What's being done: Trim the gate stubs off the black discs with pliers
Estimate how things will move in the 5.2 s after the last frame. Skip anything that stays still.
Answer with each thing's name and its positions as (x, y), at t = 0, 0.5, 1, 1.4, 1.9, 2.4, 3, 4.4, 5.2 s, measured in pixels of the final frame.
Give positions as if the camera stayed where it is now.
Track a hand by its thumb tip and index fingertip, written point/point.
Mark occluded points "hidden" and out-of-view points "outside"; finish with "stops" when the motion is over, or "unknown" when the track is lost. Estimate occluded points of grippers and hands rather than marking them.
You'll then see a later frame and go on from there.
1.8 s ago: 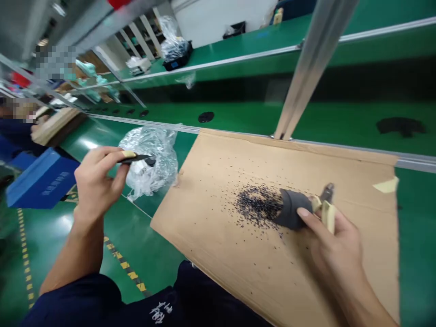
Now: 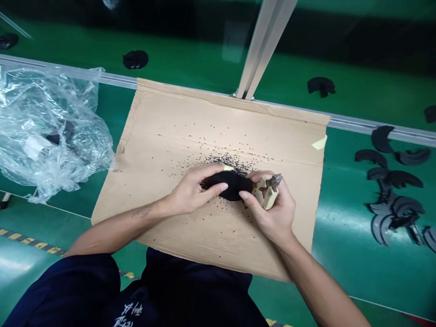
yellow-handled cutting pliers: (270, 191) (253, 193) (260, 205) (256, 204) (252, 204) (246, 192) (245, 195) (253, 193) (249, 198)
black plastic disc: (224, 184) (226, 191) (228, 195) (229, 195) (226, 197) (217, 193) (220, 196) (228, 196) (228, 200)
black crescent-shaped plastic piece: (239, 186) (237, 191) (240, 198) (238, 198) (234, 198) (225, 194) (227, 198) (236, 200) (236, 205)
left hand: (228, 183)/(233, 173) (232, 193)/(238, 183) (233, 199)/(239, 181) (230, 200)/(234, 188) (227, 196)/(233, 188) (227, 196)/(229, 185) (227, 198)/(232, 189) (218, 188)/(224, 190) (221, 194)/(227, 195)
right hand: (239, 188)/(251, 181) (235, 189)/(241, 187) (237, 196)/(243, 197) (235, 196)/(240, 197) (234, 198)/(235, 191) (242, 189)/(239, 180) (245, 187)/(239, 186) (251, 188)/(246, 181) (250, 186)/(247, 185)

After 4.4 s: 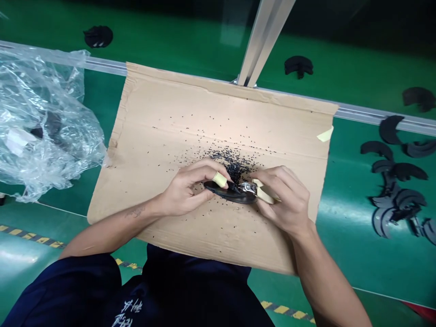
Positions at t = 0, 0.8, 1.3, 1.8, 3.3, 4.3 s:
yellow-handled cutting pliers: (255, 190) (251, 195) (257, 178) (254, 183) (273, 178) (271, 170)
black plastic disc: (228, 192) (231, 197) (183, 24) (126, 43) stops
black crescent-shaped plastic piece: (237, 196) (239, 202) (193, 23) (131, 44) stops
black crescent-shaped plastic piece: (298, 65) (298, 65) (298, 65) (298, 65) (198, 35) (244, 178)
left hand: (218, 185)/(225, 187) (222, 192)/(228, 193) (173, 57)/(175, 52) (255, 54)/(250, 49) (217, 14)/(205, 34) (60, 108)/(63, 112)
right hand: (253, 184)/(248, 178) (252, 182)/(249, 181) (261, 175)/(257, 167) (260, 179)/(257, 172) (265, 173)/(265, 158) (249, 171)/(249, 164)

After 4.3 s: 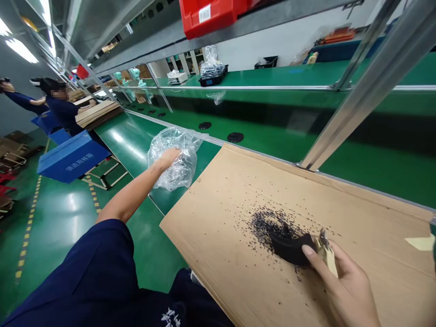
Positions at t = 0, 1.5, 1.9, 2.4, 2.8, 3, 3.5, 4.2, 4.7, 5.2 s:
yellow-handled cutting pliers: (326, 251) (316, 261) (313, 273) (308, 280) (307, 280) (314, 279) (296, 262) (315, 269) (305, 289) (297, 265)
black plastic disc: hidden (281, 245) (277, 242) (278, 247) (278, 249) (278, 244) (270, 240) (272, 240) (277, 244) (275, 249)
black crescent-shaped plastic piece: (294, 249) (292, 256) (291, 253) (288, 259) (288, 259) (290, 256) (277, 247) (280, 247) (285, 253) (284, 259)
left hand: (181, 156)/(181, 158) (282, 240)/(285, 237) (284, 252)/(288, 241) (283, 256)/(296, 246) (281, 259)/(290, 250) (284, 257)/(292, 245) (278, 258)/(284, 248) (279, 256)/(281, 243) (263, 235)/(278, 242) (272, 252)/(278, 244)
right hand: (301, 241)/(301, 237) (292, 248)/(296, 252) (288, 255)/(292, 255) (292, 262)/(289, 258) (289, 263)/(287, 259) (289, 261)/(293, 259) (291, 256)/(289, 248) (294, 256)/(293, 252) (294, 267)/(292, 260) (296, 259)/(289, 247)

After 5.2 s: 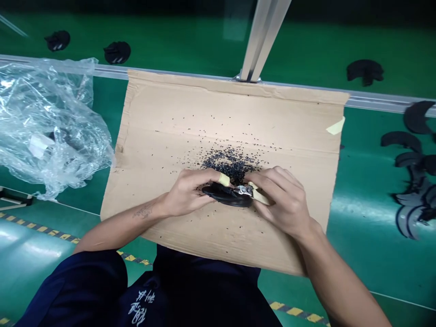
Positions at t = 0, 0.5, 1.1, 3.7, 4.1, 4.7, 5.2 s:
yellow-handled cutting pliers: (251, 192) (248, 194) (254, 182) hidden hidden hidden (282, 179)
black plastic disc: (225, 194) (227, 198) (192, 78) (139, 44) stops
black crescent-shaped plastic piece: (236, 199) (238, 202) (199, 76) (144, 44) stops
black plastic disc: hidden hidden hidden (63, 134) (69, 139) (14, 143) (238, 180)
black crescent-shaped plastic piece: (364, 70) (364, 70) (364, 70) hidden hidden hidden (267, 191)
left hand: (226, 193)/(230, 184) (228, 195)/(229, 187) (185, 65)/(191, 77) (11, 142)/(37, 134) (85, 140)/(78, 138) (39, 143)/(33, 150) (239, 175)/(250, 160)
right hand: (250, 186)/(243, 178) (249, 184)/(243, 181) (261, 178)/(252, 172) unknown

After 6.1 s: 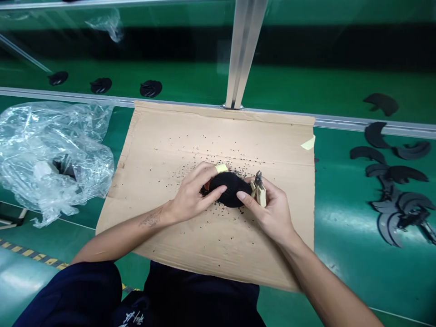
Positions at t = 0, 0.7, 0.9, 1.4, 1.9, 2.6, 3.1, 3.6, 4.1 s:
yellow-handled cutting pliers: (259, 189) (256, 204) (257, 207) (254, 210) (257, 206) (244, 195) (248, 189) (248, 199) (256, 192)
black plastic disc: (223, 188) (219, 193) (221, 195) (222, 201) (221, 197) (214, 193) stops
black crescent-shaped plastic piece: (238, 191) (237, 196) (237, 199) (235, 204) (236, 200) (224, 195) (227, 194) stops
left hand: (225, 185)/(231, 167) (230, 198)/(236, 181) (230, 199)/(237, 185) (227, 202)/(235, 190) (229, 204)/(236, 188) (224, 199)/(230, 188) (225, 198)/(231, 187) (223, 194)/(225, 183) (216, 191)/(224, 185)
right hand: (235, 188)/(241, 187) (236, 196)/(237, 195) (238, 199)/(238, 197) (237, 201)/(236, 201) (233, 200)/(236, 199) (241, 190)/(235, 185) (249, 186)/(239, 182) (234, 193)/(233, 192) (244, 190)/(240, 184)

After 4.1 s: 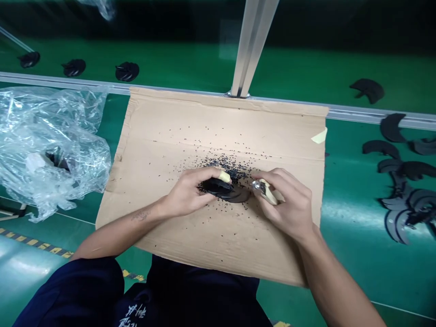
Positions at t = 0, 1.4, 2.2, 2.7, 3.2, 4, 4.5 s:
yellow-handled cutting pliers: (264, 190) (241, 192) hidden hidden (250, 193) (268, 187) (268, 186)
black plastic disc: (220, 189) (191, 78) hidden hidden hidden hidden hidden
black crescent-shaped plastic piece: (235, 193) (198, 82) hidden hidden hidden hidden hidden
black crescent-shaped plastic piece: (367, 89) (367, 89) (367, 89) (349, 113) (357, 66) (245, 174) (246, 173)
left hand: (221, 188)/(230, 182) (202, 79)/(198, 78) unknown
right hand: (251, 187)/(247, 181) (244, 191)/(245, 187) (253, 197)/(239, 194) (252, 195)/(245, 194) (256, 190)/(254, 187) (245, 179)/(249, 182) (244, 178)/(249, 177)

